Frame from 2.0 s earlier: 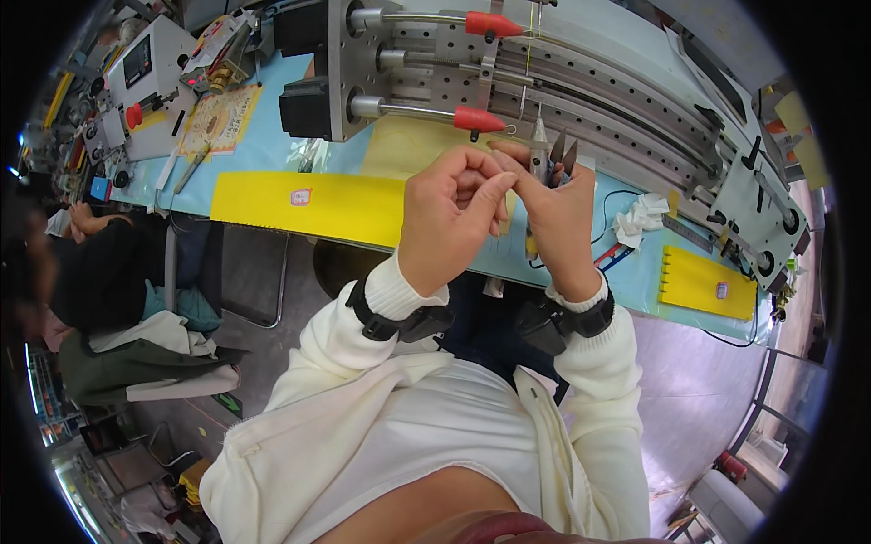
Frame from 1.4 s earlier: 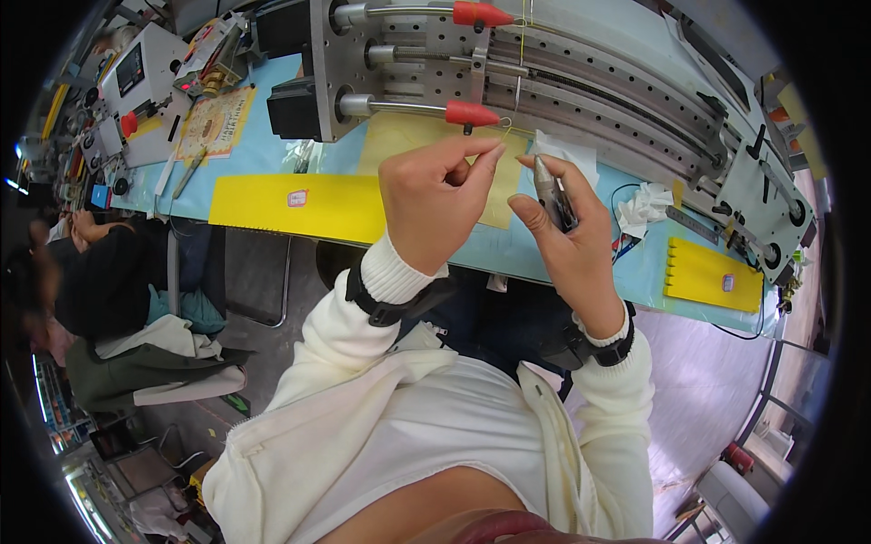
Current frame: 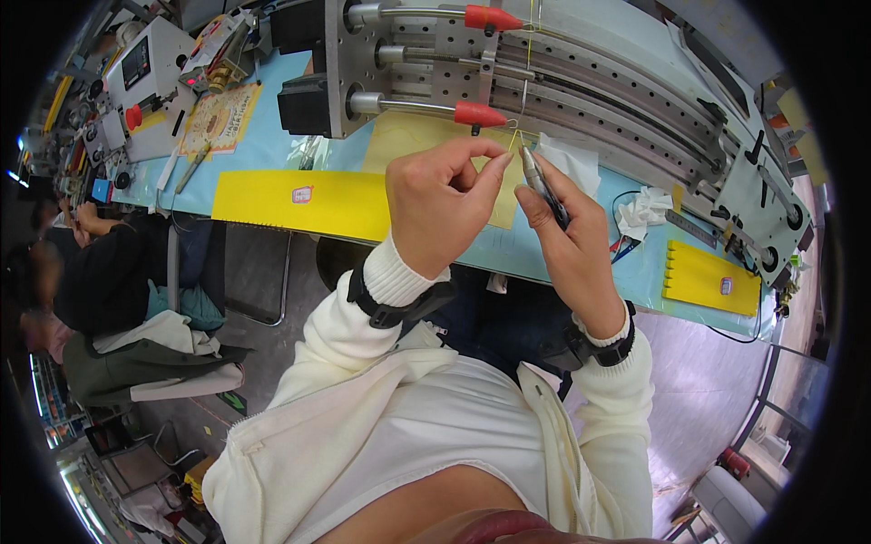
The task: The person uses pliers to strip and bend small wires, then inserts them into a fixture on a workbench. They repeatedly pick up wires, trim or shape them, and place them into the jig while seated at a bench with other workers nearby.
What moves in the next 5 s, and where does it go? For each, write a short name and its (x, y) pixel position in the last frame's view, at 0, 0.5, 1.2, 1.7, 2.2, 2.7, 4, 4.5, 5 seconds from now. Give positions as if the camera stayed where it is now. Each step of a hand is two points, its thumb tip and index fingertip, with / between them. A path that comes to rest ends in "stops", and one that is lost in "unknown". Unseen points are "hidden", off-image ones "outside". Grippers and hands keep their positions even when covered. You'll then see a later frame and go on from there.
silver pen-shaped heat tool with yellow end: (538, 184) (535, 182) (566, 189) (585, 148) (598, 117) (583, 118) (599, 123) (595, 132) (596, 140)
metal thread snips: (554, 201) (551, 202) (583, 209) (621, 57) (628, 59) (629, 70) (624, 62) (616, 73) (614, 76)
left hand: (497, 161)/(494, 156) (496, 161)/(493, 157) (495, 157)/(489, 145) (495, 23)/(486, 22) (512, 77)/(511, 64) (539, 73)/(520, 67) (557, 92)/(548, 77) (551, 68)/(524, 63) (556, 65)/(530, 71)
right hand: (518, 193)/(525, 154) (515, 193)/(522, 151) (542, 199)/(552, 156) (573, 50)/(565, 41) (579, 38)/(572, 28) (580, 52)/(565, 36) (580, 65)/(573, 69) (564, 83)/(570, 74) (569, 83)/(581, 89)

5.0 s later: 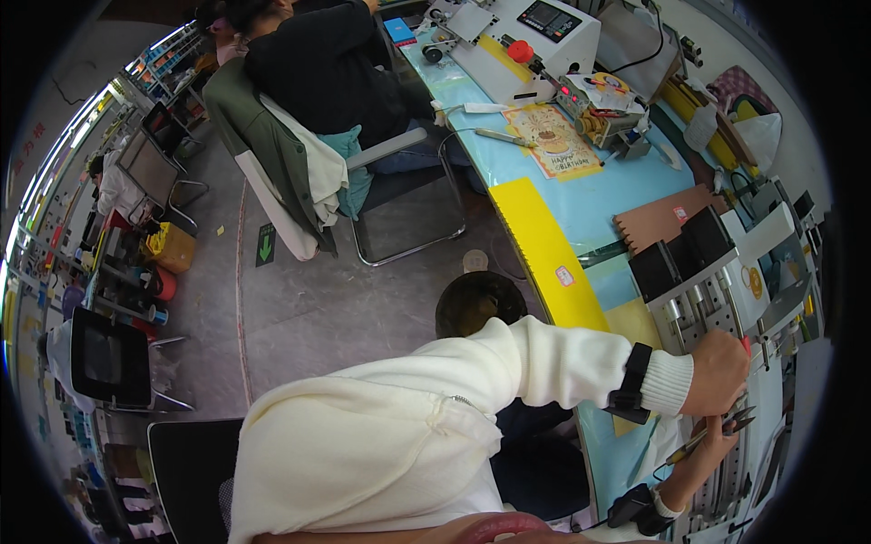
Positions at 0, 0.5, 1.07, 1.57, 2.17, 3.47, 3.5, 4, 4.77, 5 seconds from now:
silver pen-shaped heat tool with yellow end: (695, 442) (704, 429) (715, 410) (716, 408) (715, 420) (632, 442) stops
metal thread snips: (736, 422) (728, 433) (716, 428) (720, 424) (715, 441) (686, 436) (685, 433) (683, 420) (699, 433) (727, 449)
left hand: (729, 391)/(718, 379) (724, 390)/(721, 381) (728, 374)/(732, 369) (726, 374)/(730, 370) (727, 374)/(730, 367) (696, 397)/(699, 394) (699, 398)/(702, 395) (705, 393)/(705, 387) (715, 390)/(712, 383) (728, 381)/(731, 366)
right hand: (719, 402)/(719, 410) (713, 405)/(721, 407) (711, 406)/(724, 389) (714, 403)/(725, 384) (708, 417)/(722, 398) (676, 443)/(702, 429) (675, 439)/(700, 423) (671, 432)/(693, 413) (688, 440)/(712, 427) (717, 448)/(743, 438)

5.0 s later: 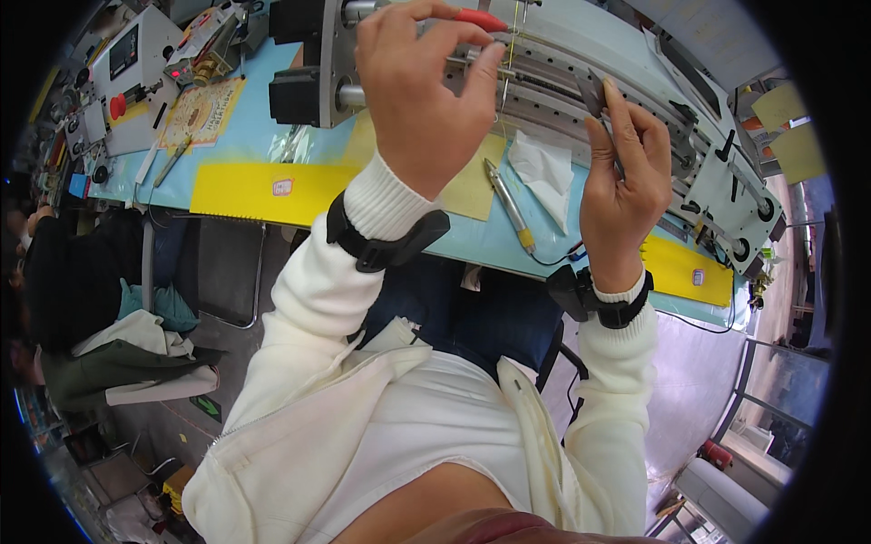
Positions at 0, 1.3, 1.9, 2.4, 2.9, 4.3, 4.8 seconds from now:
metal thread snips: (599, 109) (533, 50) (532, 52) (585, 64) (682, 229) hidden hidden
left hand: (497, 61)/(479, 48) (520, 15)/(505, 16) unknown
right hand: (588, 121)/(600, 80) (546, 80)/(538, 41) (550, 86)/(537, 41) (585, 89)/(588, 46) (671, 196)/(689, 171) (698, 225)/(740, 202) (664, 199)/(710, 161)

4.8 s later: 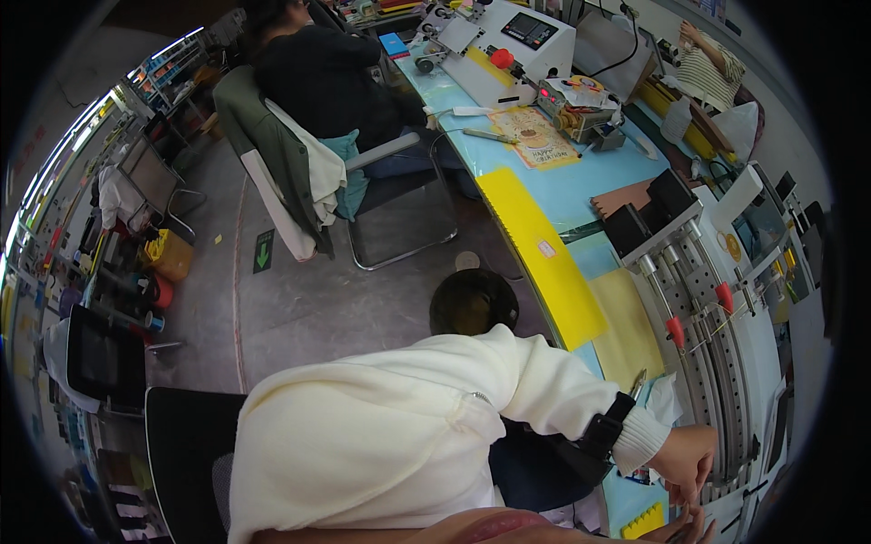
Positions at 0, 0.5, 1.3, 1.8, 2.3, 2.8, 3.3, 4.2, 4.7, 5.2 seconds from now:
metal thread snips: hidden hidden (674, 468) (661, 450) (659, 458) (670, 439) (685, 388) (607, 400) (592, 380) (572, 353)
left hand: (688, 500)/(684, 496) (680, 450)/(676, 451) (644, 430)/(642, 429) (628, 419)/(627, 418) (639, 422)/(636, 425) (639, 400)/(641, 397) (632, 403)/(632, 401) (545, 290)/(545, 290) (517, 258)/(513, 258) (515, 256)/(514, 259)
right hand: (698, 483)/(741, 480) (697, 443)/(745, 433) (646, 442)/(705, 414) (630, 426)/(681, 400) (649, 428)/(704, 407) (657, 410)/(693, 391) (675, 377)/(685, 371) (592, 387)/(594, 374) (580, 365)/(582, 354) (560, 348)/(578, 324)

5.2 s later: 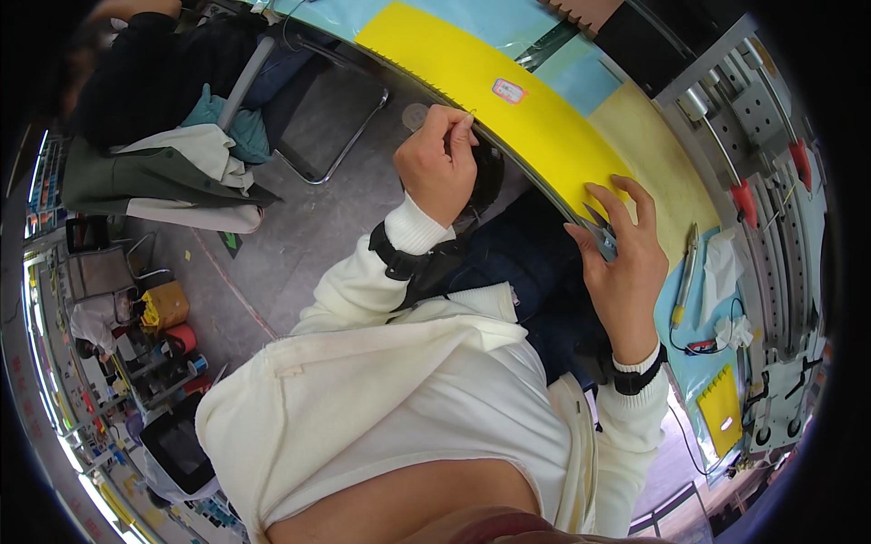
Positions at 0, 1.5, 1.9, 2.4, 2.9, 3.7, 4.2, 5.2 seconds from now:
metal thread snips: (602, 237) (784, 440) (790, 422) (772, 429) (761, 460) (768, 466) (814, 220) (593, 219)
left hand: (464, 120)/(465, 125) (779, 412)/(782, 402) (805, 361)/(806, 349) (788, 400)/(788, 389) (777, 423)/(776, 415) (761, 403)/(764, 399) (721, 356)/(722, 344) (476, 132)/(473, 128)

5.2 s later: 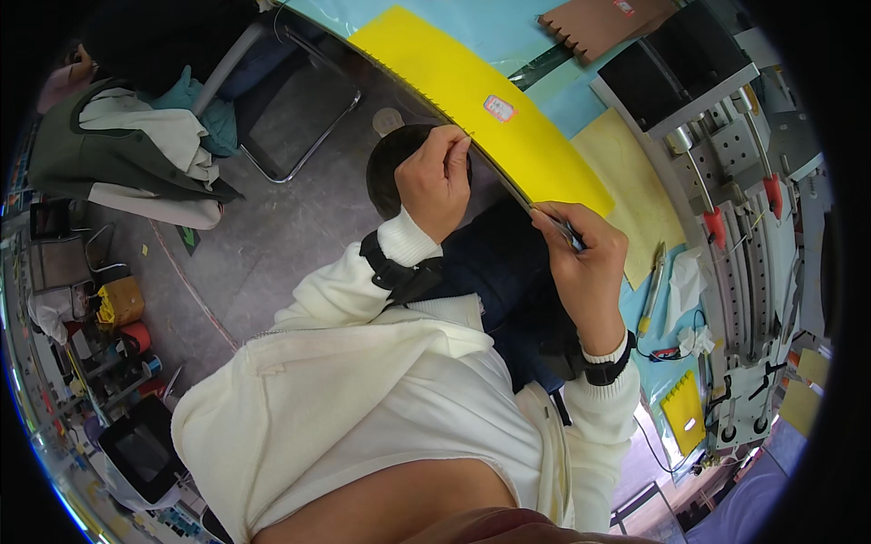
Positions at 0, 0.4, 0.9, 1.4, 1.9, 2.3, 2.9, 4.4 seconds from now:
metal thread snips: (572, 234) (467, 192) (601, 290) (655, 405) (665, 486) (681, 459) (695, 456) (715, 422)
small yellow notched card: (683, 413) (683, 413) (683, 413) (683, 413) (683, 413) (683, 413) (687, 414) (699, 426)
left hand: (463, 143)/(461, 138) (469, 149)/(465, 143) (437, 127)/(429, 124) (702, 404)/(691, 407) (695, 518)/(666, 532) (672, 428)/(676, 425) (656, 406)/(671, 406) (715, 374)/(712, 371)
right hand: (543, 221)/(545, 211) (498, 198)/(477, 176) (560, 283)/(563, 265) (643, 377)/(649, 367) (669, 466)/(672, 462) (682, 451)/(692, 456) (688, 441)/(702, 437) (713, 404)/(746, 399)

